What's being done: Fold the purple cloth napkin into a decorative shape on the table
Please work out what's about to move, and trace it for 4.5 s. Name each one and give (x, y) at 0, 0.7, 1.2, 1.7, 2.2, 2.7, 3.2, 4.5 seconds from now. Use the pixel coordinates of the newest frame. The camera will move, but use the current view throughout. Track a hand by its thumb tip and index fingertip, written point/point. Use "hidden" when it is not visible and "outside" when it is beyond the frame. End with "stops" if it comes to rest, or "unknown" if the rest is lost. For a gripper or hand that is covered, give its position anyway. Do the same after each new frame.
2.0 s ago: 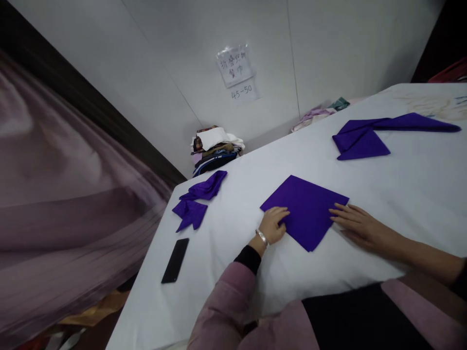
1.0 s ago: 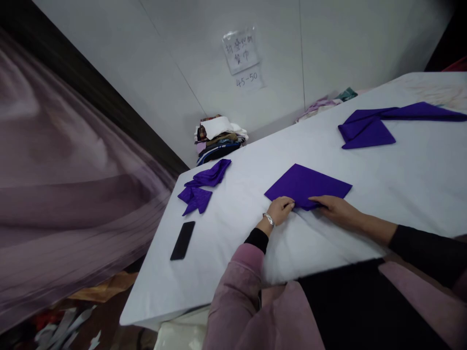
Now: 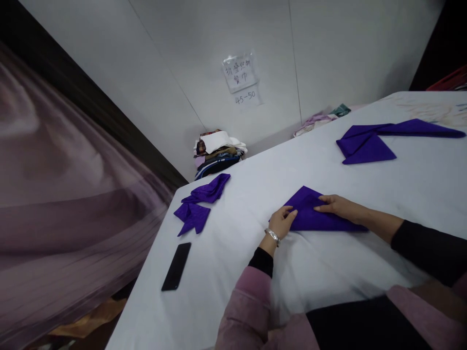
left hand: (297, 212)/(295, 208) (303, 204)/(303, 211) (288, 209)/(284, 205) (278, 219)/(276, 211) (274, 219)/(275, 212) (274, 220)/(275, 213) (271, 228)/(271, 221) (317, 205)/(307, 193)
right hand: (314, 209)/(312, 210) (317, 207)/(315, 199) (313, 194)/(309, 187) stops

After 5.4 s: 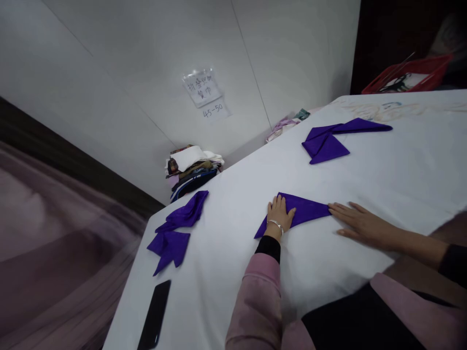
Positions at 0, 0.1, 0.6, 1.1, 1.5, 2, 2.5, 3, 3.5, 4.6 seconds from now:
left hand: (294, 208)/(285, 198) (295, 208)/(285, 198) (294, 209)/(285, 198) (296, 208)/(285, 198) (294, 208)/(285, 198) (293, 207)/(284, 198) (294, 208)/(284, 198) (291, 211)/(286, 197) (245, 227)/(246, 224) (279, 212)/(275, 210)
right hand: (338, 234)/(324, 213) (343, 234)/(329, 212) (303, 228)/(292, 207) (323, 223)/(311, 203) (335, 225)/(322, 202) (343, 210)/(339, 210) (321, 215)/(312, 207) (283, 214)/(276, 199) (286, 215)/(280, 202) (293, 220)/(282, 205)

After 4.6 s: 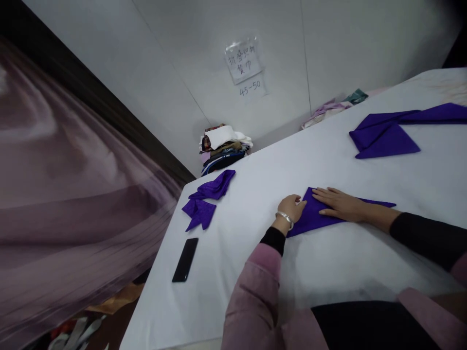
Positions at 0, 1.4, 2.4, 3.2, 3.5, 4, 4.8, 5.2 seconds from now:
purple cloth napkin: (323, 209) (318, 225) (319, 226) (319, 226) (319, 226) (318, 225) (315, 210) (316, 209)
left hand: (305, 203)/(301, 199) (329, 223)/(304, 201) stops
right hand: (320, 213)/(309, 197) (321, 220)/(306, 195) (329, 181)/(326, 168) (327, 178)/(326, 168) (332, 192)/(326, 177) (344, 194)/(339, 189) (319, 179)/(316, 170) (323, 220)/(315, 200)

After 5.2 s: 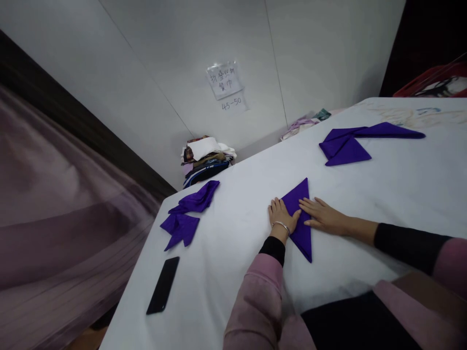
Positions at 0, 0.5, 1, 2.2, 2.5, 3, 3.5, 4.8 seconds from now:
purple cloth napkin: (298, 214) (298, 215) (298, 214) (300, 204) (300, 206) stops
left hand: (299, 209)/(280, 200) (300, 209)/(280, 200) (300, 208)/(280, 200) (287, 218)/(285, 213) (285, 220)/(286, 217) (283, 219)/(286, 226) (281, 217)/(285, 224) (280, 217)/(284, 222)
right hand: (304, 223)/(296, 205) (318, 267)/(299, 247) (310, 246)/(296, 246) (307, 187)/(300, 183) (303, 189)/(297, 184) (299, 191)/(294, 185) (297, 191)/(294, 182) (291, 185)/(291, 180)

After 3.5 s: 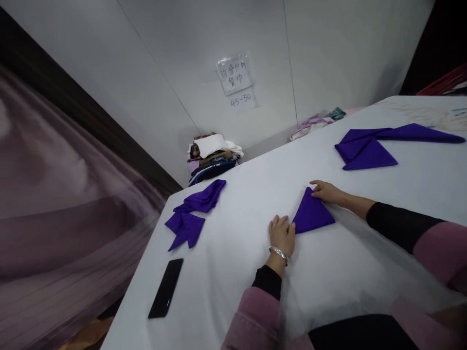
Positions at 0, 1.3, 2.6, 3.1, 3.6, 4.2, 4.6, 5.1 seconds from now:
left hand: (293, 224)/(297, 231) (292, 224)/(296, 229) (289, 226)/(292, 231) (290, 227)/(291, 230) (287, 227)/(290, 232) (284, 233)/(284, 232) (288, 233)/(290, 235) (294, 228)/(291, 223)

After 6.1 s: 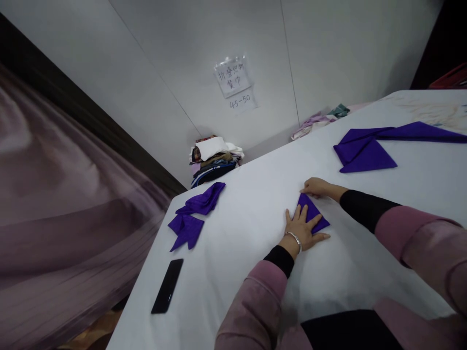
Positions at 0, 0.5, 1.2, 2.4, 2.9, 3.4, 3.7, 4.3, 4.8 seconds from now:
right hand: (298, 189)/(306, 193) (305, 227)/(293, 209) (295, 202)/(289, 190) (289, 210)/(283, 197) (290, 212)/(283, 202) (291, 212)/(284, 201) (290, 213)/(284, 202) (293, 218)/(284, 209) (292, 220)/(283, 208)

